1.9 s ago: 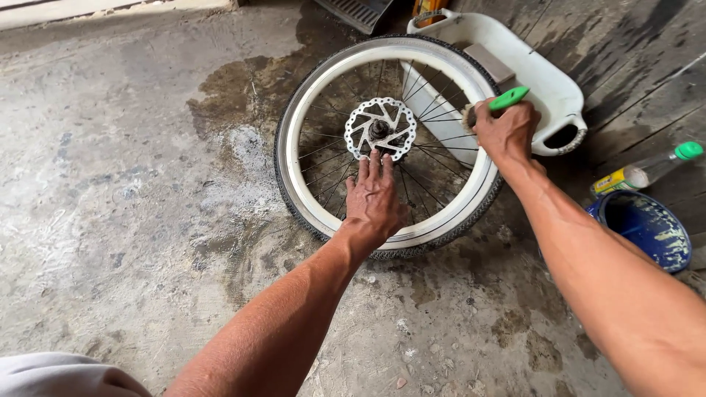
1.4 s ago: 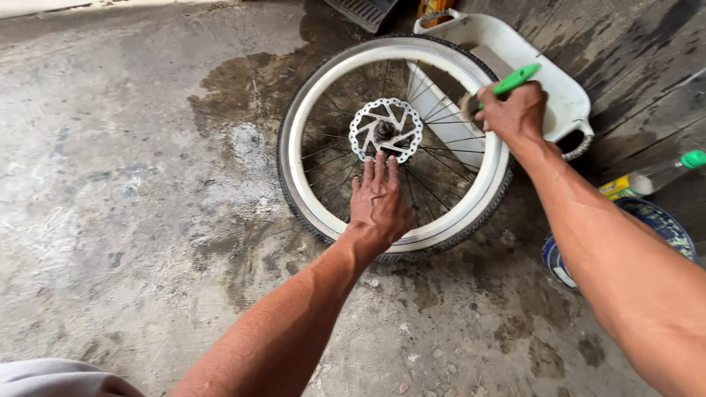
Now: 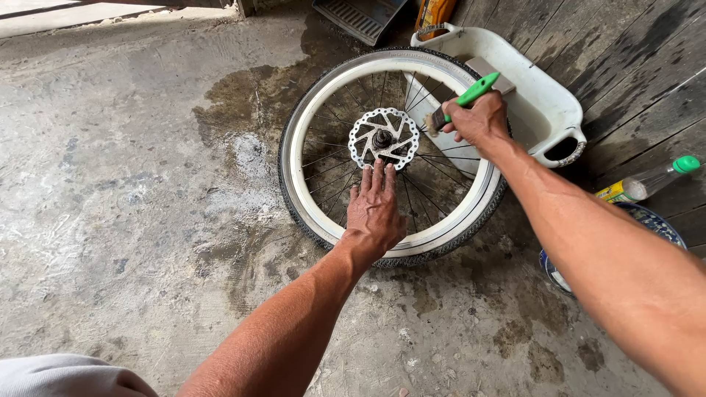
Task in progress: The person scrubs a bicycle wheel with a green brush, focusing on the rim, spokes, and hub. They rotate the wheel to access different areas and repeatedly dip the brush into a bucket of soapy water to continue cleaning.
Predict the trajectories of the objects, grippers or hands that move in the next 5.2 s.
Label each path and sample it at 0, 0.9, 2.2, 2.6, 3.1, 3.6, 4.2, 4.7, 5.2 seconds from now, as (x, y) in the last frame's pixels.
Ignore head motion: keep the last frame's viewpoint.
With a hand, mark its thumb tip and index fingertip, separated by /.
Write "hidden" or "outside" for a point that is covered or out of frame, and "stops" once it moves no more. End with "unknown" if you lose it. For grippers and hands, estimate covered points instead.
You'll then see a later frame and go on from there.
bicycle wheel with white rim: (392, 154) (396, 153) (408, 165) stops
green-handled brush: (462, 101) (506, 86) (466, 134) (492, 123) (502, 103) (497, 116) (520, 110) (507, 110) (473, 132)
left hand: (403, 220)/(390, 164) (354, 160)/(354, 168) (414, 182)/(378, 138) (410, 184)/(378, 134) stops
right hand: (448, 105)/(449, 108) (487, 75)/(487, 82) (448, 134)/(449, 134) (474, 126)/(476, 127) (491, 104)/(494, 115) (477, 117)/(478, 120) (500, 114)/(507, 120) (485, 111)/(487, 111) (460, 135)/(463, 136)

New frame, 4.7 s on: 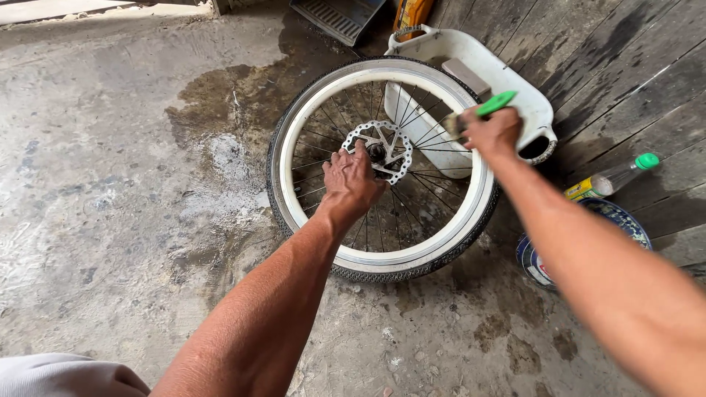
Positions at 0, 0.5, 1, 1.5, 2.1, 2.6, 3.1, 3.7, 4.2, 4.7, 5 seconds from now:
green-handled brush: (481, 112) (449, 134) (445, 139) (463, 134) (460, 122) (490, 107) (502, 106) (537, 169) (492, 133) (461, 136) (509, 134)
left hand: (385, 184)/(357, 138) (385, 184)/(357, 139) (386, 183)/(357, 140) (387, 183)/(357, 137) (386, 185)/(355, 139) (385, 184)/(355, 139) (347, 154)/(353, 160) (368, 140)/(361, 143) (385, 160)/(349, 148) (385, 175)/(353, 144) (384, 181)/(352, 148)
right hand: (460, 114)/(462, 114) (437, 137)/(440, 138) (426, 139)/(426, 142) (448, 140)/(451, 140) (445, 127)/(447, 128) (475, 105)/(478, 106) (485, 98)/(491, 99) (519, 156)/(522, 158) (472, 135)/(475, 138) (449, 137)/(452, 140) (496, 139)/(505, 141)

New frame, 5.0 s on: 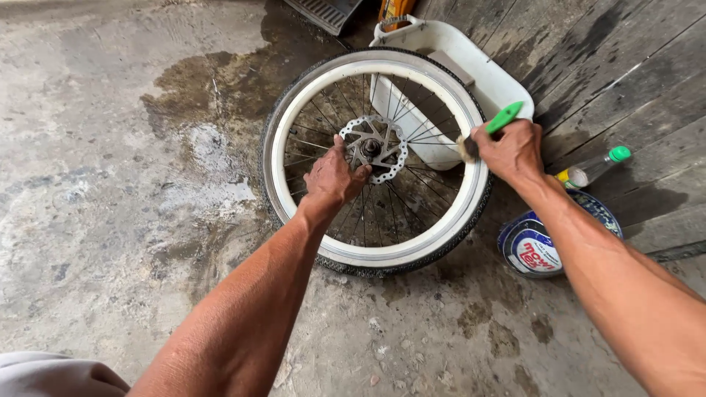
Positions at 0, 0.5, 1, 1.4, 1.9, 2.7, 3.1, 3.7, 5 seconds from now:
bicycle wheel with white rim: (376, 160) (375, 159) (377, 160) (379, 158) (382, 157) (331, 111) (312, 104) (370, 169) (377, 163)
green-handled brush: (492, 127) (453, 191) (519, 156) (495, 170) (500, 147) (486, 16) outside (568, 96) (505, 97)
left hand: (370, 172)/(337, 138) (370, 175)/(335, 134) (401, 217)/(370, 197) (432, 257)/(410, 206) (452, 255)/(428, 188) (350, 95)/(349, 64) (299, 44)/outside (346, 85)/(354, 65) (272, 140)/(240, 119)
right hand: (479, 131)/(487, 133) (462, 195)/(463, 207) (503, 149)/(504, 159) (487, 159)/(482, 162) (488, 135)/(485, 139) outside outside (576, 75)/(566, 94) (492, 78)/(485, 96)

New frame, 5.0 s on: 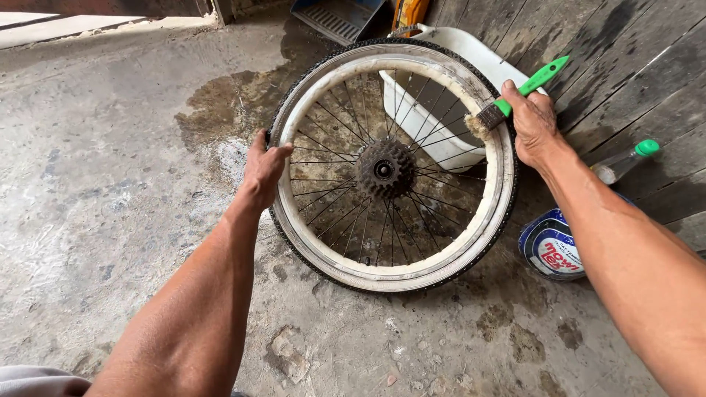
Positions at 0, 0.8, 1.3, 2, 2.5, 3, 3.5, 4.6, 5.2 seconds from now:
bicycle wheel with white rim: (390, 167) (393, 189) (388, 188) (398, 189) (386, 187) stops
green-handled brush: (516, 96) (507, 116) (640, 166) (582, 212) (552, 170) (487, 205) (481, 189) (450, 198) (449, 190)
left hand: (291, 149)/(262, 132) (301, 166)/(275, 149) (341, 156)/(303, 144) (443, 229)/(420, 190) (450, 283)/(436, 227) (448, 290)/(431, 229) (445, 291)/(417, 224) (440, 295)/(409, 222) (439, 286)/(411, 221)
right hand: (501, 78)/(496, 96) (491, 100)/(485, 116) (614, 159)/(622, 170) (570, 215)/(581, 221) (532, 180)/(534, 182) (482, 203)/(500, 212) (462, 190)/(461, 192) (443, 212)/(441, 208) (435, 200)/(432, 193)

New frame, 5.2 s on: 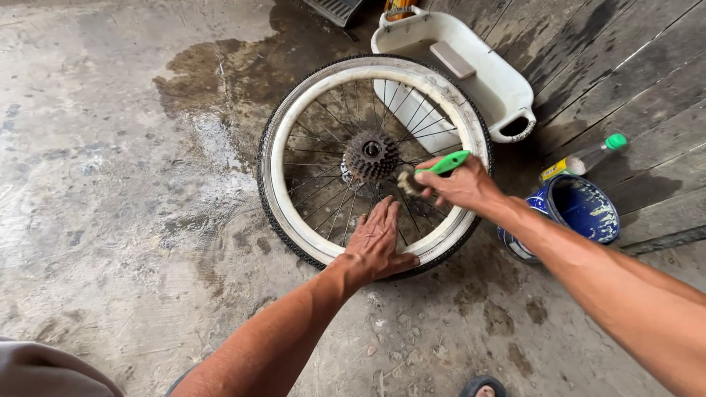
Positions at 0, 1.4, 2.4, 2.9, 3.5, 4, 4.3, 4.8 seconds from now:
green-handled brush: (435, 171) (470, 175) (433, 147) (427, 128) (424, 131) (424, 114) (451, 105) (433, 137)
right hand: (420, 179)/(417, 174) (458, 180)/(464, 182) (420, 150)/(422, 151) (412, 129)/(410, 125) (412, 116)/(422, 143) (412, 121)/(414, 116) (441, 107)/(446, 104) (419, 140)/(419, 139)

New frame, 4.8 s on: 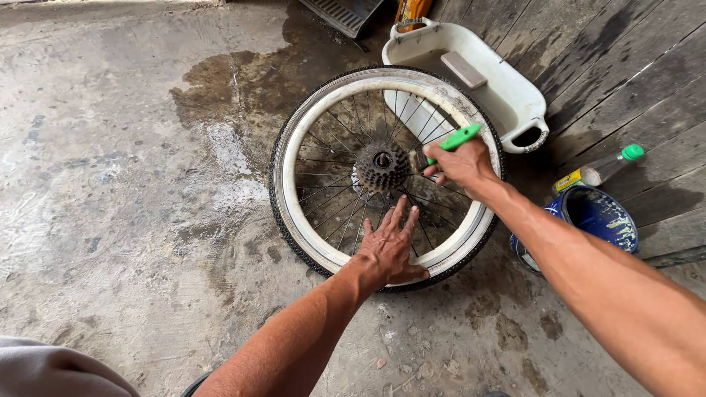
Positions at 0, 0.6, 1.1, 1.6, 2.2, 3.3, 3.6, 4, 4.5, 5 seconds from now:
green-handled brush: (445, 147) (457, 162) (490, 172) (449, 185) (469, 189) (467, 199) (432, 211) (425, 204) (456, 225) (597, 196)
left hand: (429, 277)/(416, 207) (430, 278)/(416, 208) (430, 278)/(416, 207) (429, 278)/(414, 208) (429, 278)/(414, 207) (429, 276)/(407, 212) (425, 276)/(403, 213) stops
right hand: (431, 150)/(430, 149) (441, 165)/(441, 160) (479, 179)/(482, 181) (435, 192)/(441, 199) (456, 198)/(460, 200) (454, 213)/(455, 211) (425, 221)/(422, 220) (419, 214)/(412, 209) (444, 241)/(445, 238) (577, 208)/(583, 205)

